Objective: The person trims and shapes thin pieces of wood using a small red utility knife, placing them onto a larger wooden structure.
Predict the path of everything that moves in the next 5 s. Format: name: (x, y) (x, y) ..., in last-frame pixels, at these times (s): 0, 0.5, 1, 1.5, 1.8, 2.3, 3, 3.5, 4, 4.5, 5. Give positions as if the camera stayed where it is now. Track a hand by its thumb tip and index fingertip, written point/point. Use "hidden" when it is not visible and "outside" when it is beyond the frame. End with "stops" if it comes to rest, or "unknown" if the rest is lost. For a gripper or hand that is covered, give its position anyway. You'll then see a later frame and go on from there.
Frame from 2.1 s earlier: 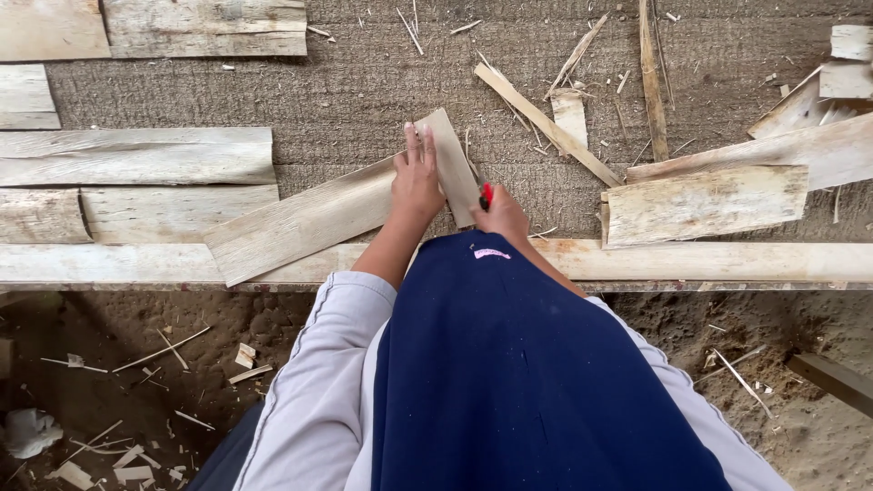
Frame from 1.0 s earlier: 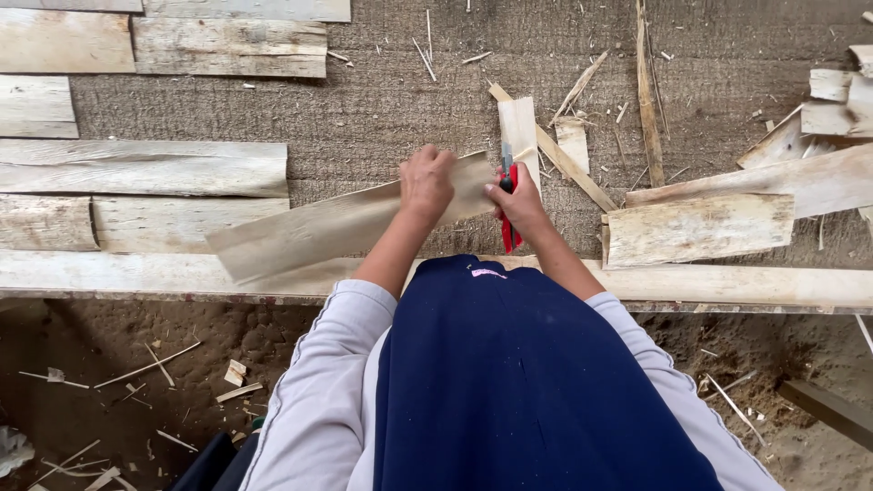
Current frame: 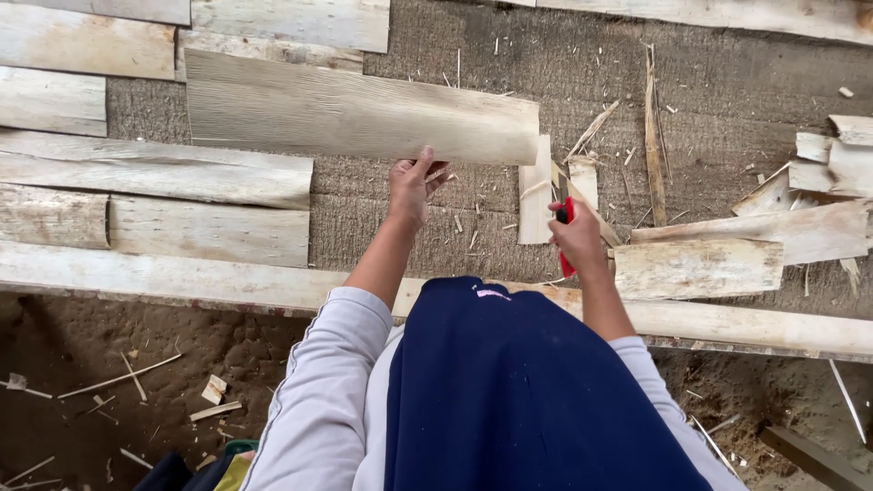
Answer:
red utility knife: (565, 225) (531, 185) (562, 132) (585, 106) (586, 104) (586, 103) (589, 105) (603, 128) (595, 108) (585, 105) (588, 95)
long pale veneer strip: (363, 112) (448, 110) (508, 71) (528, 45) (528, 46) (530, 44) (529, 44) (520, 40) (521, 38) (526, 35) (530, 27)
left hand: (431, 149)/(435, 152) (493, 142)/(497, 149) (459, 97)/(452, 87) (459, 83)/(461, 61) (462, 79)/(457, 55) (464, 72)/(459, 42) (462, 67)/(458, 40) (461, 68)/(457, 42) (461, 69)/(456, 40) (463, 68)/(457, 40) (466, 63)/(457, 32)
right hand: (550, 227)/(551, 212) (534, 149)/(542, 153) (573, 104)/(576, 111) (594, 83)/(596, 88) (594, 77)/(597, 84) (593, 76)/(598, 86) (594, 82)/(599, 87) (612, 101)/(608, 110) (604, 78)/(604, 89) (586, 78)/(592, 84) (592, 67)/(606, 74)

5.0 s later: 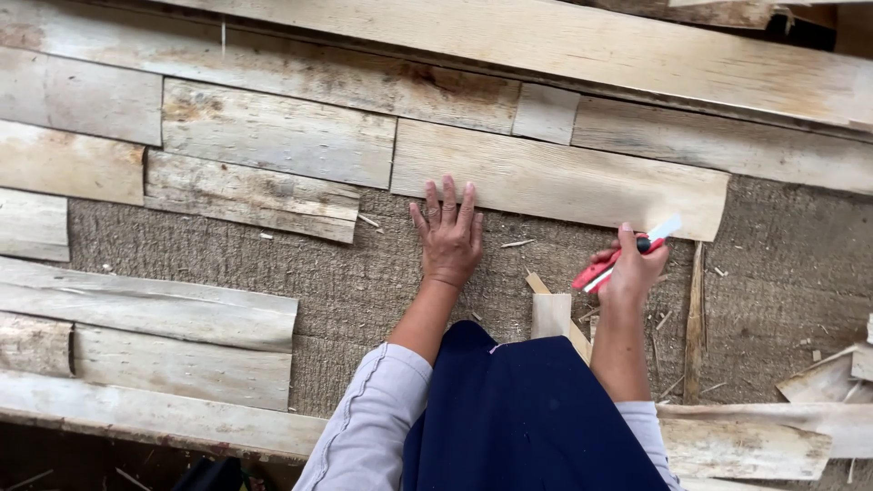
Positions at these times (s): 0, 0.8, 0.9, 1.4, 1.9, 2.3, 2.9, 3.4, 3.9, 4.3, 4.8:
red utility knife: (621, 259) (517, 210) (517, 210) (516, 209) (579, 214) (619, 210) (662, 264) (695, 305) (702, 321) (656, 339) (558, 363)
small pale veneer offcut: (551, 316) (551, 316) (551, 316) (551, 316) (551, 316) (551, 316) (551, 316) (551, 316) (551, 316) (551, 316) (537, 327)
long thin brown wood sliver: (694, 321) (694, 321) (694, 321) (694, 321) (694, 321) (694, 321) (694, 321) (698, 280) (720, 290) (740, 353) (740, 353)
left hand: (480, 214)/(472, 184) (481, 214)/(471, 183) (481, 214)/(470, 183) (481, 214)/(471, 181) (486, 213)/(476, 182) (483, 214)/(472, 180) (488, 219)/(473, 185) (634, 284)/(637, 253) (648, 271)/(653, 240) (555, 314)/(570, 295) (526, 354)/(524, 329)
right hand: (628, 230)/(644, 238) (504, 215)/(519, 216) (506, 215)/(519, 215) (506, 213)/(518, 214) (566, 215)/(579, 217) (605, 214)/(615, 217) (644, 269)/(657, 264) (680, 312)/(693, 308) (690, 335)/(702, 330) (645, 345)/(655, 339) (541, 378)/(567, 368)

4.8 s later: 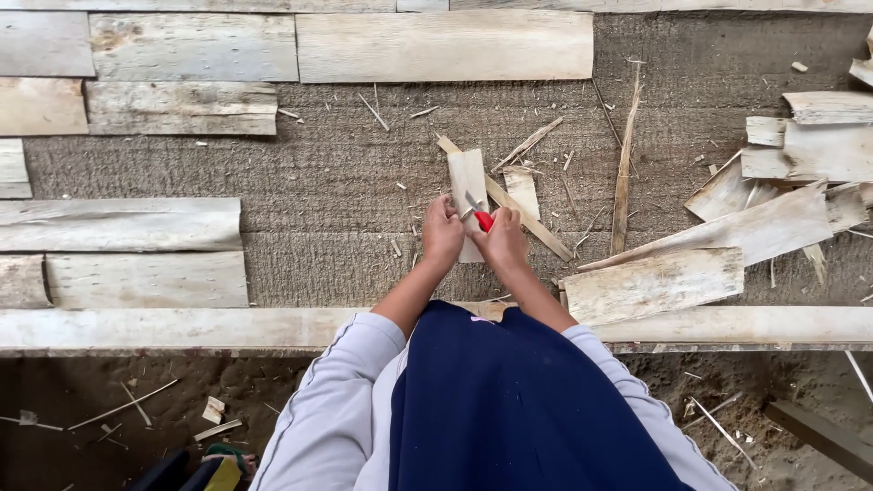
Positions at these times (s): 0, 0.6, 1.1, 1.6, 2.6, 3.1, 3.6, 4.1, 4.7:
red utility knife: (483, 218) (519, 228) (531, 236) (591, 268) (617, 260) (626, 204) (490, 241) (505, 260) (497, 206)
small pale veneer offcut: (468, 202) (461, 208) (451, 223) (517, 241) (520, 249) (536, 265) (540, 246) stops
short stained veneer piece: (653, 285) (653, 285) (653, 285) (653, 285) (652, 290) (579, 237) (399, 218) (382, 211) (387, 209)
left hand: (456, 219)/(451, 198) (449, 237)/(444, 222) (441, 254)/(431, 228) (486, 259)/(499, 240) (554, 289)/(555, 269) (549, 283)/(531, 245) (392, 232)/(385, 223) (369, 231)/(346, 201) (405, 240)/(391, 200)
right hand: (471, 234)/(492, 222) (502, 241)/(516, 223) (511, 247)/(522, 243) (592, 287)/(590, 272) (623, 284)/(618, 271) (598, 222)/(605, 205) (470, 255)/(465, 236) (515, 273)/(506, 253) (498, 223)/(500, 203)

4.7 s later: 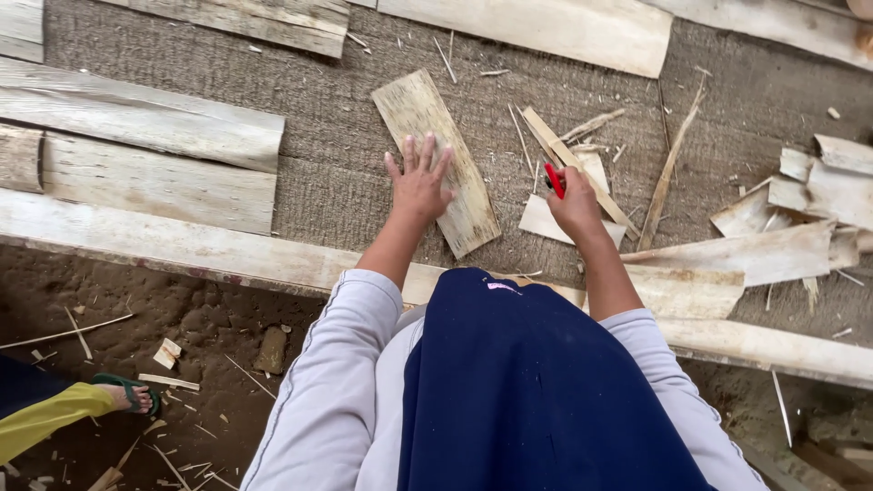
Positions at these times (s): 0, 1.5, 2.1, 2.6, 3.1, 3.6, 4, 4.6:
red utility knife: (554, 180) (444, 103) (455, 128) (464, 149) (472, 164) (480, 177) (486, 186) (492, 198)
left hand: (454, 197)/(448, 153) (454, 195)/(441, 138) (454, 195)/(441, 138) (453, 195)/(442, 138) (457, 197)/(455, 135) (447, 191)/(457, 131) (447, 191)/(460, 132) (447, 194)/(458, 140)
right hand: (551, 197)/(557, 179) (442, 130)/(453, 122) (458, 152)/(465, 146) (468, 173)/(475, 167) (478, 188)/(484, 183) (495, 199)/(491, 195) (500, 207)/(496, 202) (499, 219)/(503, 218)

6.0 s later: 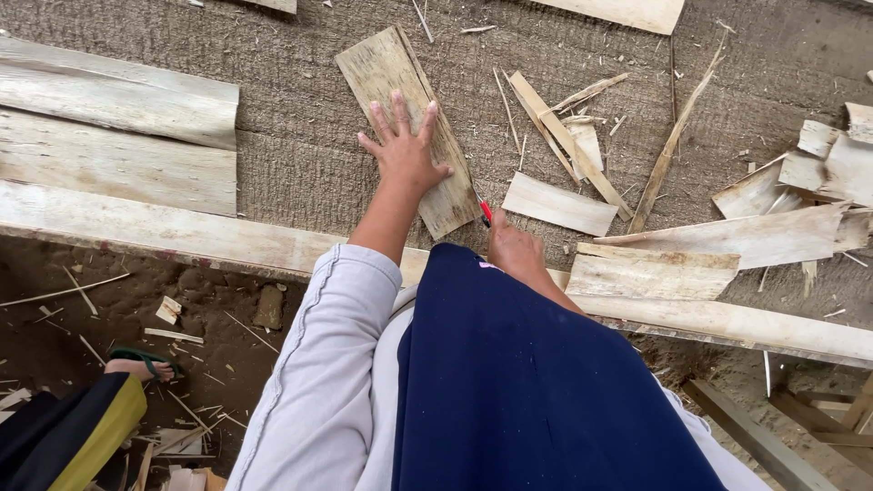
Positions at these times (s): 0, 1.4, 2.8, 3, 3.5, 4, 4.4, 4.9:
red utility knife: (486, 211) (460, 145) (517, 126) (536, 104) (539, 43) (536, 30) stops
short stained veneer piece: (409, 132) (407, 133) (412, 89) (420, 65) (417, 19) stops
left hand: (451, 171)/(432, 108) (426, 154)/(414, 99) (320, 29)/(315, 15) (320, 25)/(305, 3) (394, 74)/(388, 23) (390, 57)/(383, 17) (391, 54)/(382, 11) (391, 53)/(387, 11)
right hand: (497, 241)/(495, 235) (456, 166)/(467, 164) (500, 129)/(516, 115) (515, 97)/(531, 75) (517, 47)/(530, 25) (515, 47)/(524, 37) (514, 50)/(528, 35) (518, 45)/(532, 30)

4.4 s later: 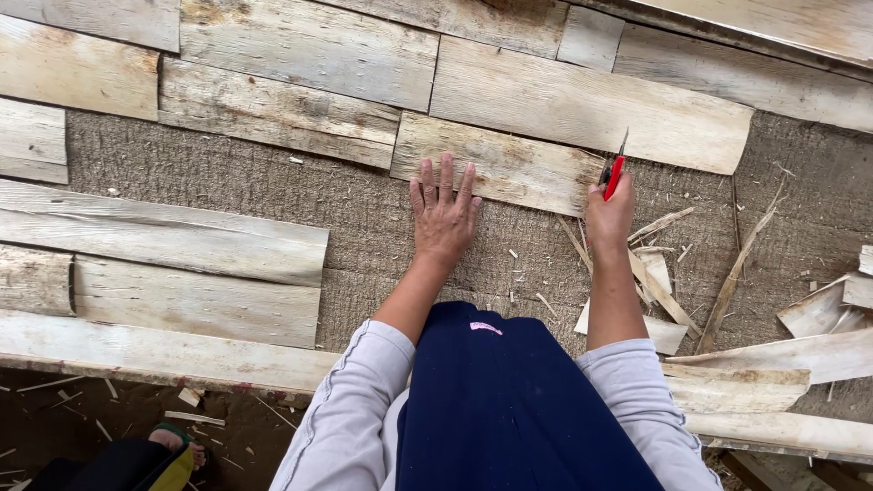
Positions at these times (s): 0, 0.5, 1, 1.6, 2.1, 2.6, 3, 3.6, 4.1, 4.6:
red utility knife: (614, 176) (615, 172) (604, 207) (603, 195) (605, 189) (617, 189) (636, 250) (588, 319) (519, 244) (504, 214)
short stained veneer piece: (498, 164) (499, 163) (499, 162) (497, 163) (497, 161) (502, 163) (531, 176) (490, 283) (490, 281) (487, 271)
left hand: (477, 199)/(471, 164) (476, 197)/(476, 164) (478, 196)/(476, 162) (480, 196)/(478, 163) (479, 193)/(477, 160) (479, 195)/(478, 161) (474, 211)/(462, 178) (489, 285)/(457, 249) (504, 307)/(497, 253) (503, 306)/(494, 248)
right hand: (589, 191)/(603, 179) (592, 186)/(606, 174) (597, 217)/(604, 207) (589, 203)/(603, 190) (585, 196)/(603, 183) (590, 198)/(601, 197) (619, 234)/(627, 234) (574, 313)/(580, 301) (508, 261)/(521, 250) (496, 234)/(509, 224)

